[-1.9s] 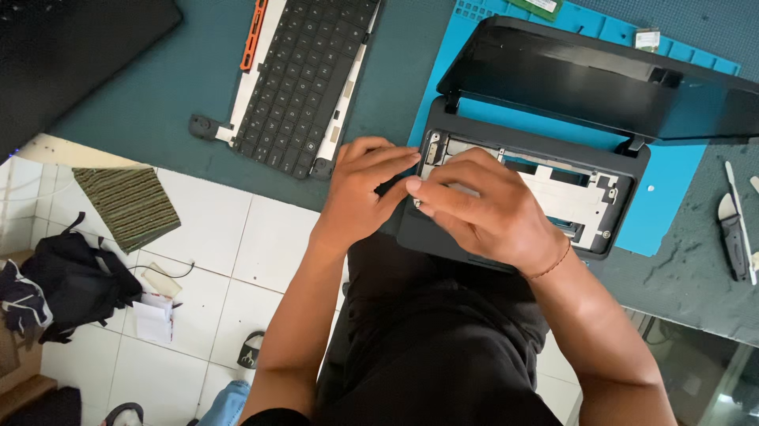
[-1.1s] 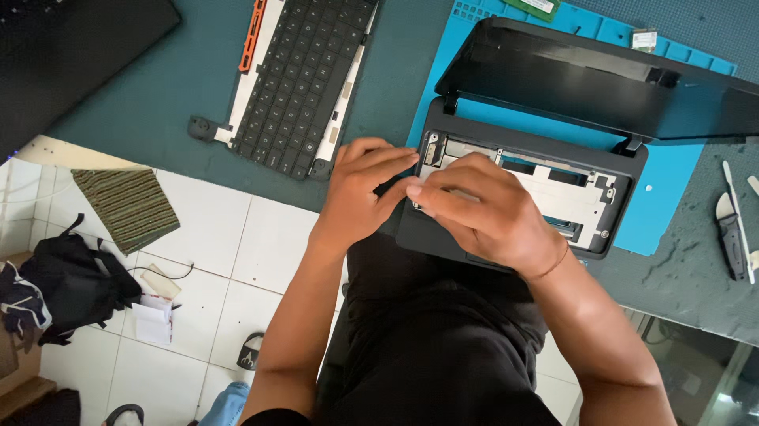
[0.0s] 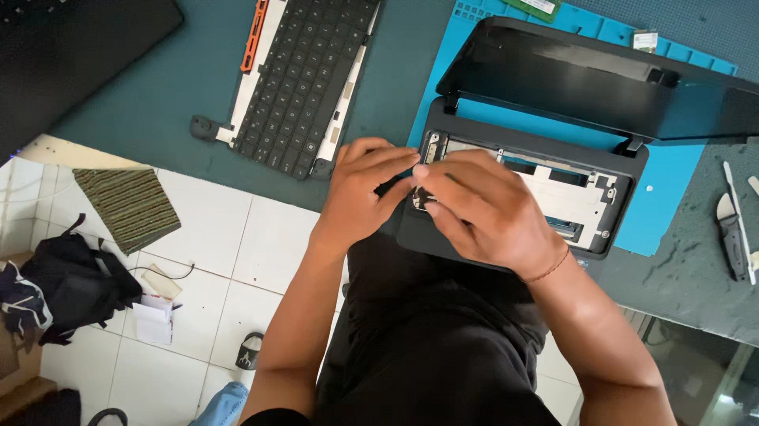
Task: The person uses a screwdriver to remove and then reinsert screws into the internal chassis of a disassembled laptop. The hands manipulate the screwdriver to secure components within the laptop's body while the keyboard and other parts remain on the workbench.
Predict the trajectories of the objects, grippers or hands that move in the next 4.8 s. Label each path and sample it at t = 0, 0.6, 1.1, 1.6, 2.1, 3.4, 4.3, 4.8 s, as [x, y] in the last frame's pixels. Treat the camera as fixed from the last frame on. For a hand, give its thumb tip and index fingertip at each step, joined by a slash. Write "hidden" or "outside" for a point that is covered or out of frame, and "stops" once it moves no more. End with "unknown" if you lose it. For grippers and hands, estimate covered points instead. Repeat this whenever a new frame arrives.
black and red screwdriver: [423, 195] hidden hidden hidden hidden hidden hidden [553, 185]
left hand: [418, 178]/[419, 158] [420, 176]/[418, 153] [418, 179]/[419, 156] [415, 176]/[418, 166] [415, 182]/[418, 164] [416, 177]/[422, 157] [417, 177]/[425, 159] [412, 177]/[432, 147]
right hand: [425, 207]/[416, 182] [428, 199]/[406, 190] [429, 198]/[404, 191] [430, 199]/[401, 194] [422, 204]/[397, 204] [429, 200]/[395, 200] [427, 204]/[401, 204] [581, 181]/[607, 156]

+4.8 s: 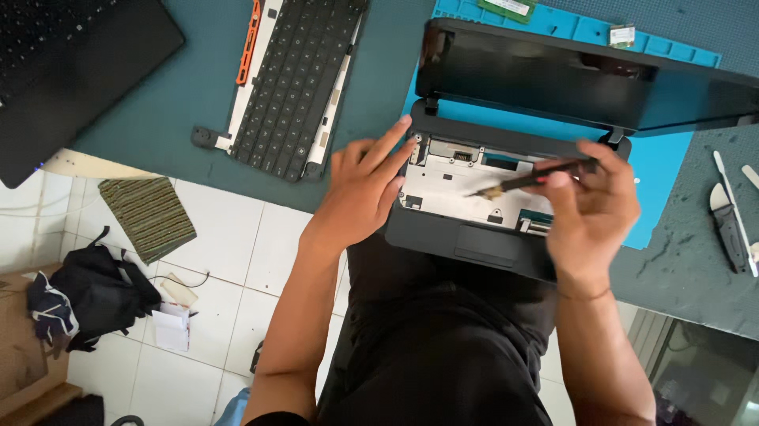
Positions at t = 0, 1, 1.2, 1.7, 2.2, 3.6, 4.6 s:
black and red screwdriver: [531, 179] [555, 206] [553, 209] [567, 212] [563, 215] [555, 216] [566, 207]
left hand: [398, 176]/[416, 147] [506, 216]/[514, 196] [513, 219]/[517, 199] [514, 220]/[519, 215] [513, 227]/[519, 225] [487, 225]/[486, 222] [475, 233]/[466, 216]
right hand: [557, 173]/[582, 148] [597, 202]/[603, 200] [597, 204]/[605, 200] [592, 208]/[606, 201] [586, 210]/[599, 200] [582, 212]/[594, 196] [600, 208]/[628, 171]

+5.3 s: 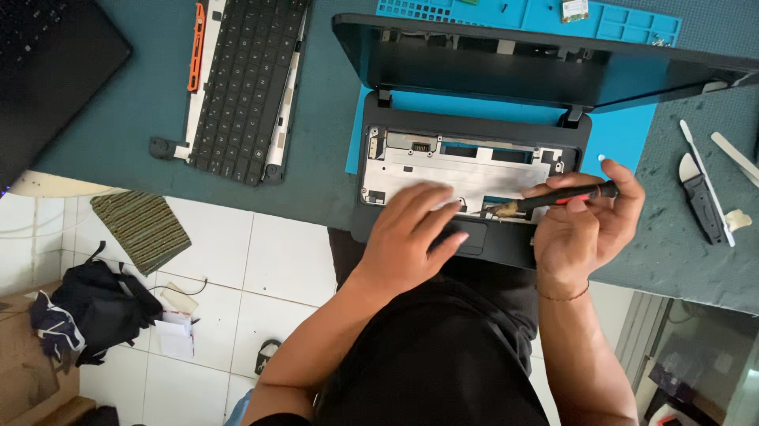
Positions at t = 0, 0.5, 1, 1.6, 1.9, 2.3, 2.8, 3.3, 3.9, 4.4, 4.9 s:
black and red screwdriver: [546, 200] [545, 176] [475, 154] [452, 141] [433, 146] [416, 149] [421, 148] [426, 144] stops
left hand: [469, 232]/[459, 205] [447, 216]/[435, 190] [444, 215]/[428, 185] stops
right hand: [579, 196]/[606, 167] [579, 177]/[613, 151] [492, 158]/[510, 130] [463, 144]/[465, 112] [448, 149]/[437, 121] [433, 147]/[407, 132] [430, 151]/[415, 132] [428, 149]/[422, 123] [429, 155]/[426, 120] [436, 148]/[427, 118] [442, 148]/[426, 121]

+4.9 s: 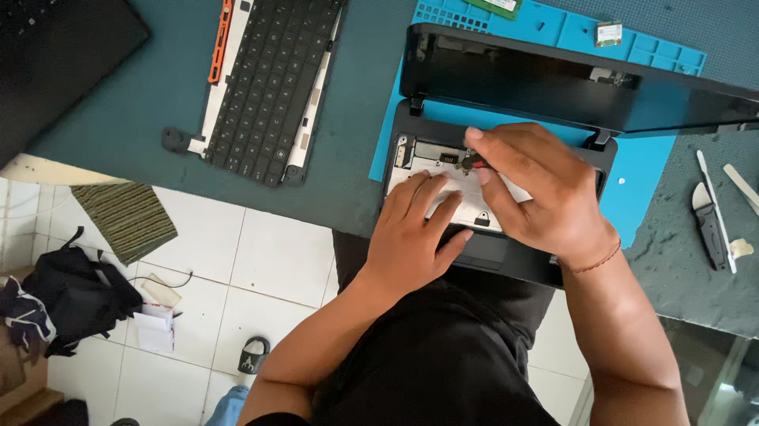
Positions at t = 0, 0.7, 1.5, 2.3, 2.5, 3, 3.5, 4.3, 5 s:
right hand: [486, 165]/[475, 138] [476, 165]/[472, 141] [474, 169]/[470, 137] [471, 171]/[470, 144] [484, 166]/[470, 138] [481, 163]/[470, 139] [470, 169]/[469, 142] [478, 167]/[470, 139] [483, 168]/[473, 138]

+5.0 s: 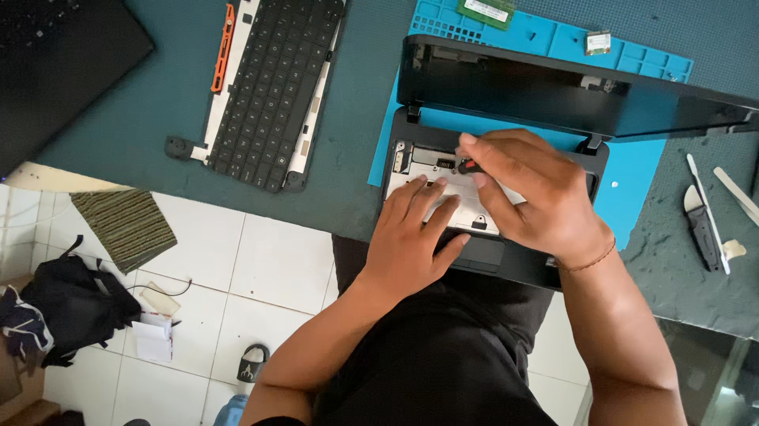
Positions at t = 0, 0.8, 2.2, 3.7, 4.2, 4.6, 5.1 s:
right hand: [478, 172]/[467, 143] [482, 172]/[469, 146] [476, 171]/[502, 168] [471, 168]/[502, 161] [470, 169]/[504, 153] [471, 170]/[509, 158] [471, 170]/[506, 148]

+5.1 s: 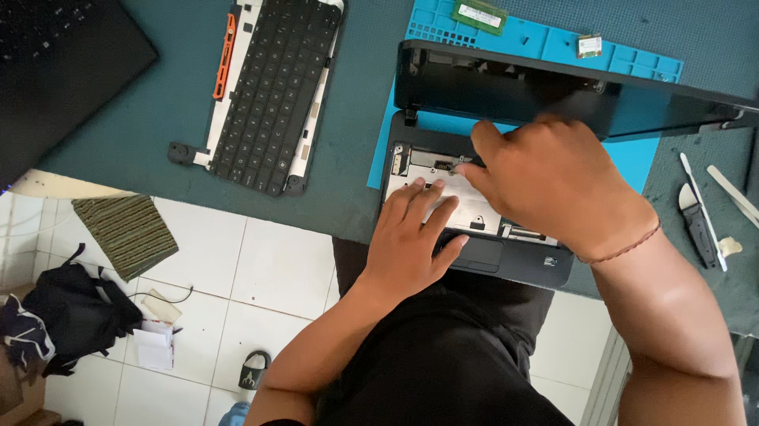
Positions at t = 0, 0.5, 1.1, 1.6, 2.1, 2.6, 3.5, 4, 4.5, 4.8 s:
black and red screwdriver: [473, 162] [465, 165] [463, 164] [507, 202] [499, 226] [499, 237] [499, 248] [486, 254] [513, 239] [511, 241]
left hand: [466, 237]/[452, 200] [466, 236]/[453, 200] [466, 236]/[453, 200] [461, 232]/[441, 185] [461, 231]/[463, 215] [458, 237]/[469, 235] [459, 245]/[465, 243] [458, 251]/[463, 252] [448, 225]/[450, 223] [450, 228]/[451, 228]
right hand: [468, 170]/[503, 149] [469, 174]/[501, 158] [464, 167]/[492, 158] [516, 213]/[529, 195] [507, 233]/[520, 230] [508, 241]/[512, 239] [501, 249]/[505, 246] [482, 256]/[490, 251] [533, 243]/[538, 242] [525, 243]/[531, 241]

